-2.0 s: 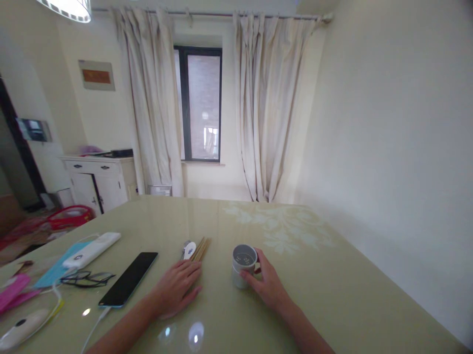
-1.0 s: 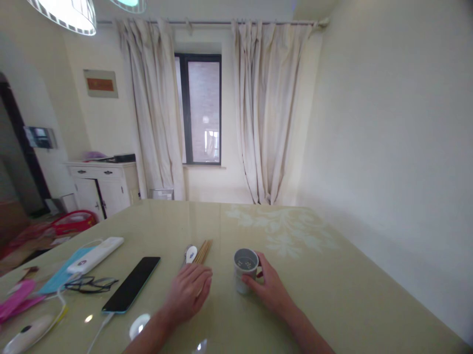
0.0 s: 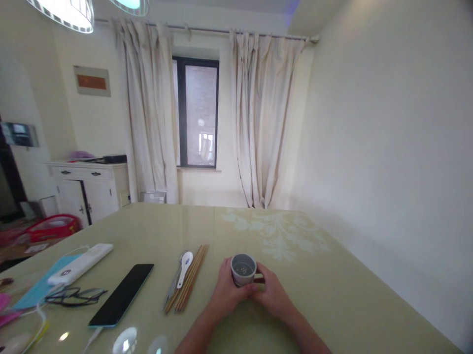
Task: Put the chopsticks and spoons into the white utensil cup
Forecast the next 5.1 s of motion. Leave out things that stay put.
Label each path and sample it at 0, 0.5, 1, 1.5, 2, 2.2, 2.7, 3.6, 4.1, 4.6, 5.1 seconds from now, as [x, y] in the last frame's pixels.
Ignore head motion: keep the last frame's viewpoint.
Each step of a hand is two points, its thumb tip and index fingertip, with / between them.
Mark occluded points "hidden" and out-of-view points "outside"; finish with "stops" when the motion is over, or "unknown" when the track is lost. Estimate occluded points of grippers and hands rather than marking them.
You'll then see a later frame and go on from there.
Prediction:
white utensil cup: [243, 274] [246, 278] [245, 279] [247, 284] [246, 290] [255, 298] stops
wooden chopstick: hidden hidden hidden hidden [229, 261] [231, 254] [269, 261] [261, 270] [258, 267] stops
wooden chopstick: hidden hidden hidden hidden hidden hidden hidden hidden hidden [232, 265] [256, 263]
white ceramic spoon: [185, 266] [186, 257] [207, 259] stops
left hand: [255, 285]/[245, 261] [205, 260]/[191, 249] [213, 268]/[210, 256] [218, 270]/[219, 259] [220, 269]/[220, 268] [226, 259]/[227, 264] [246, 278]/[253, 269] [230, 264]/[235, 269] [215, 271]/[215, 269] [226, 268]/[226, 274] [239, 269]/[244, 272]
right hand: [242, 291]/[242, 267] [246, 302]/[244, 270] [247, 305]/[244, 270] [248, 315]/[244, 268] [268, 300]/[245, 267] [271, 268]/[250, 260] [270, 258]/[263, 260] [261, 258]/[255, 265] [258, 260]/[253, 256] [263, 255]/[255, 259] [260, 257]/[256, 261]

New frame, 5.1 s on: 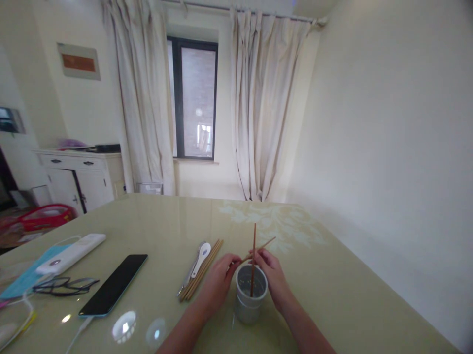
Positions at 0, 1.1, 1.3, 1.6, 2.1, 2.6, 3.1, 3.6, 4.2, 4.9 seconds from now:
wooden chopstick: hidden hidden hidden [221, 253] [234, 241] [271, 253] [267, 255] [260, 257] stops
wooden chopstick: hidden hidden hidden hidden hidden hidden hidden hidden [219, 249] [247, 250]
left hand: [234, 260]/[240, 263] [209, 261]/[209, 260] [210, 261]/[210, 262] [217, 254]/[217, 257] [227, 255]/[232, 245] [233, 267]/[242, 254] [206, 259]/[206, 258] [206, 260]/[206, 260] [218, 244]/[218, 253] [231, 269]/[239, 265]
right hand: [256, 248]/[251, 253] [255, 253]/[255, 251] [257, 250]/[256, 249] [253, 253]/[253, 252] [265, 247]/[260, 246] [275, 251]/[267, 253] [270, 246]/[268, 250] [260, 250]/[256, 248] [256, 254]/[257, 250] [260, 241]/[254, 241]

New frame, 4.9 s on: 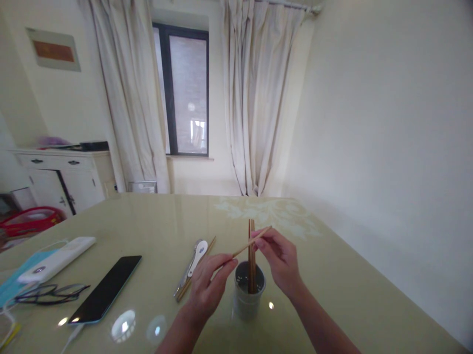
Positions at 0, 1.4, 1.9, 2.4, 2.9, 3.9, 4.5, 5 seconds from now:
wooden chopstick: [244, 248] [245, 253] [246, 255] [246, 256] [249, 256] hidden hidden hidden
wooden chopstick: hidden hidden [214, 253] [214, 253] [213, 251] [263, 226] [263, 252] [258, 256]
left hand: [228, 267]/[236, 263] [201, 261]/[201, 262] [204, 262]/[203, 264] [205, 261]/[205, 264] [208, 256]/[207, 259] [212, 249]/[215, 251] [197, 259]/[196, 259] [197, 259]/[197, 262]
right hand: [257, 238]/[251, 238] [242, 222]/[243, 223] [243, 218]/[244, 222] [247, 215]/[247, 219] [254, 215]/[254, 219] [277, 198]/[274, 206] [260, 219]/[268, 231] [252, 232]/[263, 243]

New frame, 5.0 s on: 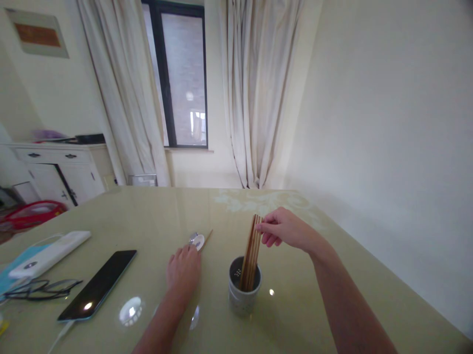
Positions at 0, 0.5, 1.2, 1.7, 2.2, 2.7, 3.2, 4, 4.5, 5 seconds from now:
wooden chopstick: [206, 239] [211, 234] [259, 216] [251, 238] [244, 250] [244, 253] hidden hidden hidden hidden
metal spoon: hidden hidden [181, 263] [181, 263] [181, 263] [181, 263] [181, 263] [189, 242] [188, 247] [186, 246]
white ceramic spoon: [198, 243] [198, 243] [198, 243] [198, 243] [198, 243] [198, 243] [198, 243] [193, 257] stops
left hand: [194, 252]/[195, 255] [208, 240]/[209, 244] [222, 248]/[229, 239] [248, 286]/[247, 258] [249, 285]/[247, 257] [248, 283]/[248, 257] [196, 246]/[193, 245] [204, 248]/[198, 251] [189, 248]/[187, 254] [186, 248]/[186, 254]
right hand: [249, 226]/[262, 238] [261, 200]/[263, 209] [280, 184]/[276, 195] [253, 202]/[253, 212] [243, 216]/[244, 218] [245, 216]/[247, 219] [269, 208]/[270, 203] [276, 232]/[272, 232] [273, 234]/[267, 235] [274, 234]/[267, 236]

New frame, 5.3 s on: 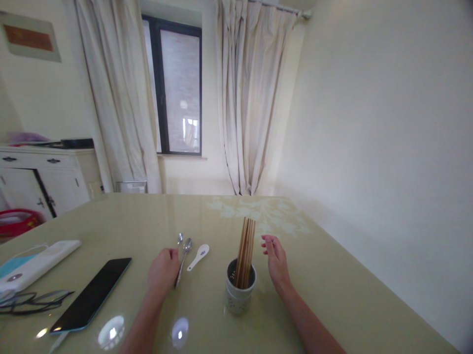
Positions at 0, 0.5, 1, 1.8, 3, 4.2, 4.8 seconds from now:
metal spoon: [176, 249] [227, 253] [268, 244] [253, 252] [254, 248] stops
metal spoon: [183, 262] [183, 262] [183, 262] [183, 262] [225, 248] [246, 257] [247, 256]
white ceramic spoon: [200, 256] [200, 256] [200, 256] [200, 256] [200, 256] [202, 255] [224, 247]
left hand: [174, 251]/[176, 257] [223, 260]/[227, 255] [231, 263]/[231, 244] [249, 299]/[243, 256] [220, 255]/[227, 245] [198, 257]/[199, 256] [222, 235]/[214, 237]
right hand: [268, 238]/[262, 239] [265, 255]/[260, 241] [291, 225]/[284, 224] [253, 241]/[251, 245] [272, 255]/[262, 243] [250, 248]/[252, 253] [265, 238]/[261, 251]

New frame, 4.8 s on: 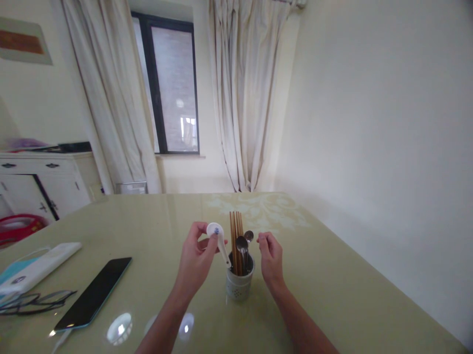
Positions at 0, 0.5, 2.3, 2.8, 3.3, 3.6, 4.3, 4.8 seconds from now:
white utensil cup: [239, 277] [239, 277] [239, 268] [262, 248] [279, 238] stops
white ceramic spoon: [220, 242] [229, 244] [276, 227] stops
left hand: [218, 231]/[211, 233] [225, 235]/[222, 239] unknown
right hand: [261, 233]/[258, 245] [262, 233]/[258, 245] [237, 296]/[229, 256] [258, 252]/[262, 232] [274, 239]/[282, 224] [280, 228]/[297, 219] [224, 268]/[220, 264] [284, 225]/[298, 223]

